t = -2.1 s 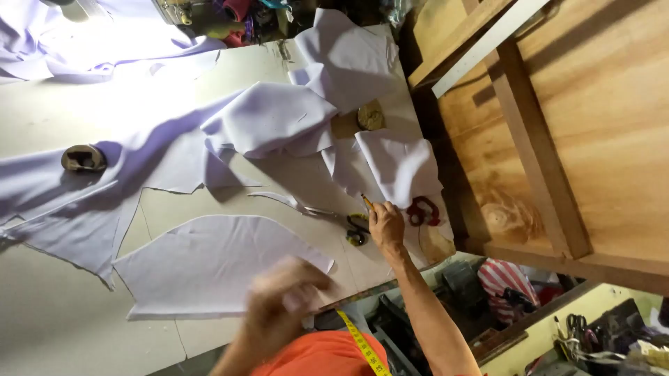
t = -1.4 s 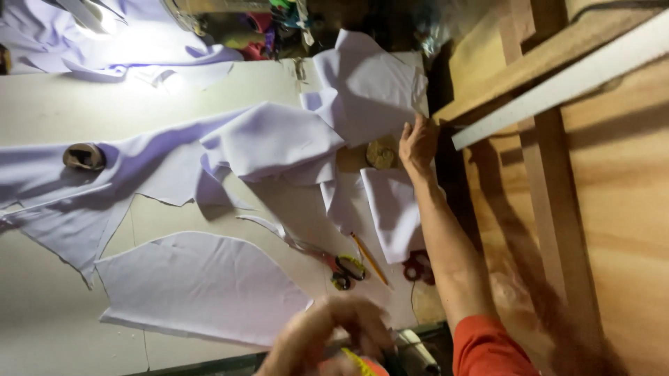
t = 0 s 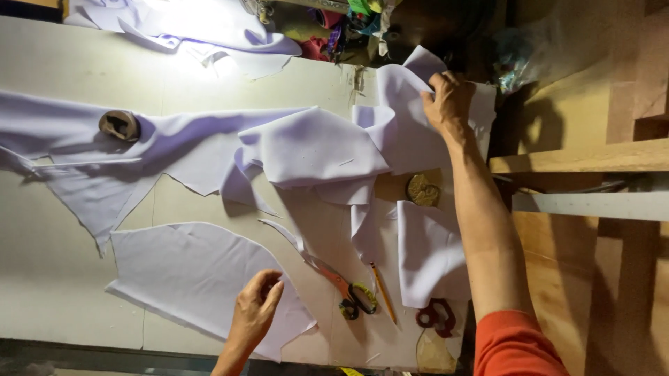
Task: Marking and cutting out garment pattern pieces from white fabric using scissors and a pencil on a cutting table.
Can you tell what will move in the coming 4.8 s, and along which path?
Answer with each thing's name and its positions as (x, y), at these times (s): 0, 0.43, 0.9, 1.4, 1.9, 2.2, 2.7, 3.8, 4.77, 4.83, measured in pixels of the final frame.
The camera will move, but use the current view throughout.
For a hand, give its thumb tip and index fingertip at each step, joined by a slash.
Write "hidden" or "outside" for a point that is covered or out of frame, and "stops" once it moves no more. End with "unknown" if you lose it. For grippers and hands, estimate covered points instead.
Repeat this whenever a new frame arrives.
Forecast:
white fabric sleeve piece: (416, 120) (393, 121) (398, 138) (405, 136) (399, 177) (295, 270) (162, 364) (193, 293) (202, 288) (202, 287)
left hand: (281, 285)/(283, 278) (373, 175)/(377, 173) (363, 129)/(372, 139) (394, 139)/(396, 137) (370, 171)/(376, 167) (247, 285)/(238, 248) (97, 314)/(108, 306) (139, 267)/(129, 260) (125, 239)/(121, 247) (126, 239)/(121, 248)
right hand: (422, 95)/(431, 92) (404, 130)/(405, 135) (390, 153)/(391, 150) (388, 152)/(415, 124) (425, 189)/(423, 174) (395, 250)/(401, 244) (277, 359)/(269, 355) (283, 325)/(291, 325) (280, 332)/(279, 345) (279, 332)/(279, 343)

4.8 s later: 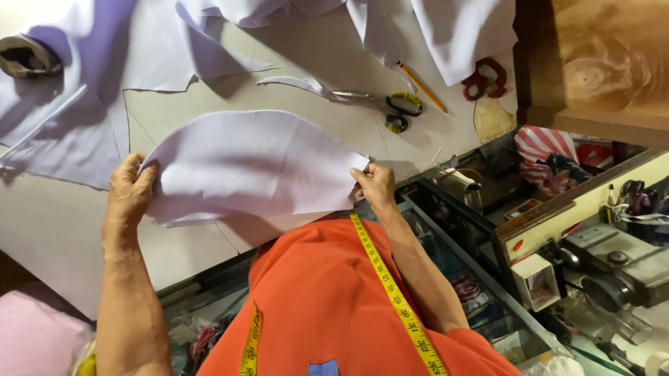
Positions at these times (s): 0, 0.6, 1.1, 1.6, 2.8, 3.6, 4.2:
white fabric sleeve piece: (258, 165) (260, 166) (261, 167) (260, 167) (250, 171) (247, 176) (247, 178)
left hand: (154, 162)/(157, 172) (169, 168)/(164, 172) (168, 169)/(162, 177) (165, 169)/(157, 176) (148, 178)/(153, 186) (139, 189)/(152, 196) (143, 191)/(150, 196)

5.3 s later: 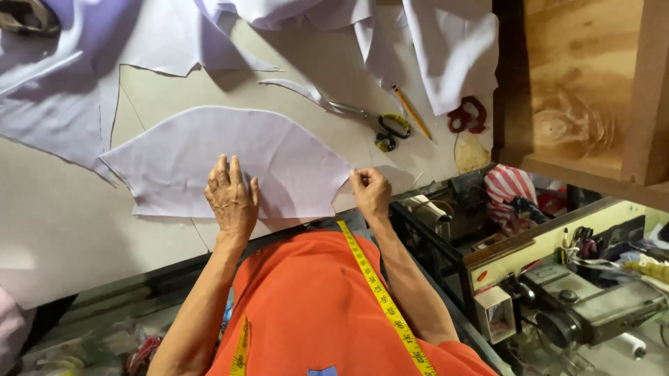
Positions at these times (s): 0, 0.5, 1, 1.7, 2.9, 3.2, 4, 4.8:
scissors with black and yellow handles: (371, 118) (367, 116) (367, 114) (371, 123) (380, 173) (380, 173) (376, 174) (368, 177)
white fabric sleeve piece: (232, 160) (221, 169) stops
left hand: (255, 182)/(234, 160) (285, 174)/(266, 154) (346, 183)/(337, 175) (332, 177)/(328, 166) (335, 179)/(313, 161) stops
right hand: (354, 172)/(356, 177) (389, 141)/(389, 124) (387, 135)/(387, 119) (396, 146)/(393, 126) (402, 182)/(377, 166) (403, 184)/(378, 166) (400, 187)/(379, 170) (388, 193)/(371, 173)

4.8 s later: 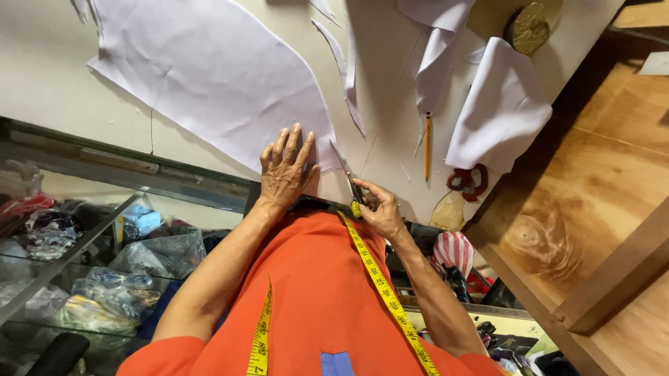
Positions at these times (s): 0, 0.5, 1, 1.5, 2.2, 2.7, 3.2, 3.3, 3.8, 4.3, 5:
scissors with black and yellow handles: (350, 179) (344, 173) (338, 164) (334, 158) (332, 149) (328, 138) (326, 127) (324, 123) (323, 111) (321, 102) (320, 92)
right hand: (359, 206)/(355, 178) (354, 202)/(350, 174) (343, 195)/(341, 166) (341, 189)/(340, 159) (340, 179)/(339, 149) (334, 169)/(333, 140) (334, 159)/(332, 131) (333, 155)/(331, 126) (334, 144)/(328, 115) (336, 134)/(328, 105) (334, 123)/(325, 96)

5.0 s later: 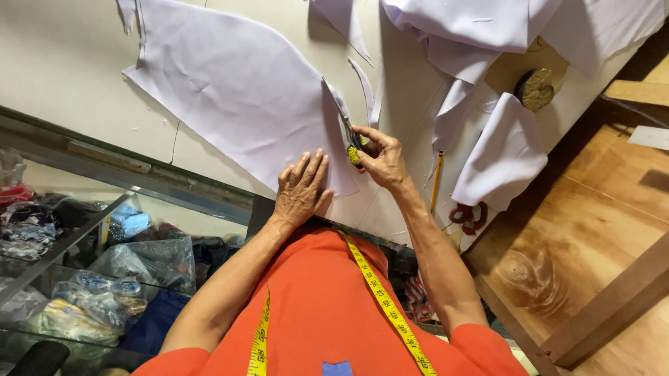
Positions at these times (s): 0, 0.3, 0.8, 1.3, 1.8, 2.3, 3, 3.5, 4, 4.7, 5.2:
yellow pencil: (437, 182) (437, 182) (440, 178) (444, 173) (392, 159) (293, 105) (285, 91) (279, 92) (304, 105) (299, 170) (299, 170)
scissors with black and yellow handles: (346, 123) (347, 118) (399, 132) (390, 137) (390, 137) (390, 137) (390, 137) (390, 137) (390, 137) (394, 141) (411, 147)
white fabric sleeve piece: (240, 97) (240, 97) (240, 97) (254, 108) (250, 108) (248, 101) (245, 95) (244, 96) (246, 103) (242, 99) (228, 91)
left hand: (333, 189)/(329, 159) (333, 190)/(329, 160) (335, 204)/(335, 184) (331, 198)/(329, 197) (260, 136)/(251, 127) (191, 49)/(193, 57) (166, 30)/(167, 37) (165, 36)/(165, 41) (163, 33)/(158, 31) (189, 45)/(165, 25) (307, 104)/(307, 89)
right hand: (357, 153)/(352, 128) (358, 148)/(354, 124) (400, 161)/(406, 147) (429, 184)/(441, 168) (389, 160)/(392, 154) (301, 109)/(303, 102) (308, 108)/(304, 87) (305, 114)/(300, 92) (321, 136)/(322, 123) (393, 173)/(409, 152) (414, 181)/(418, 148)

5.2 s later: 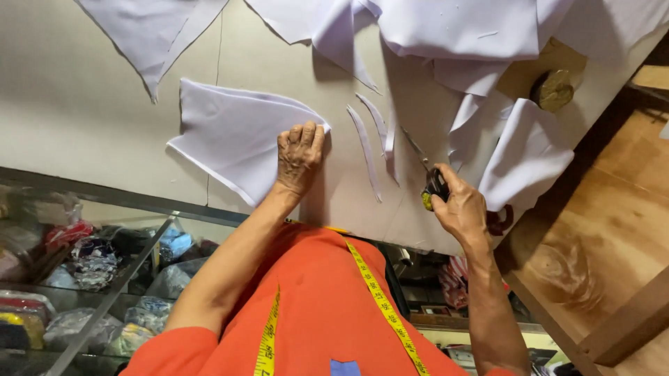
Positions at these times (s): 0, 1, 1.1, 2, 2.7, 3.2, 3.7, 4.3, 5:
scissors with black and yellow handles: (426, 167) (369, 162) (368, 162) (369, 165) (350, 153) (349, 150) (347, 152) (347, 152) (403, 152)
white fabric sleeve piece: (249, 138) (244, 139) (243, 139) (243, 139) (237, 135) (235, 132) (235, 131) (234, 129) (267, 136)
left hand: (322, 142)/(320, 130) (317, 145)/(317, 141) (316, 146)/(317, 142) (315, 145)/(315, 143) (313, 145)/(313, 143) (311, 147)/(310, 147) (312, 146)/(310, 146) (313, 142)/(312, 142) (226, 118)/(222, 102)
right hand: (433, 201)/(434, 168) (396, 190)/(378, 154) (394, 191)/(377, 156) (396, 193)/(379, 162) (375, 180)/(356, 146) (375, 173)/(355, 142) (372, 178)/(352, 147) (369, 179)/(354, 152) (385, 195)/(387, 189)

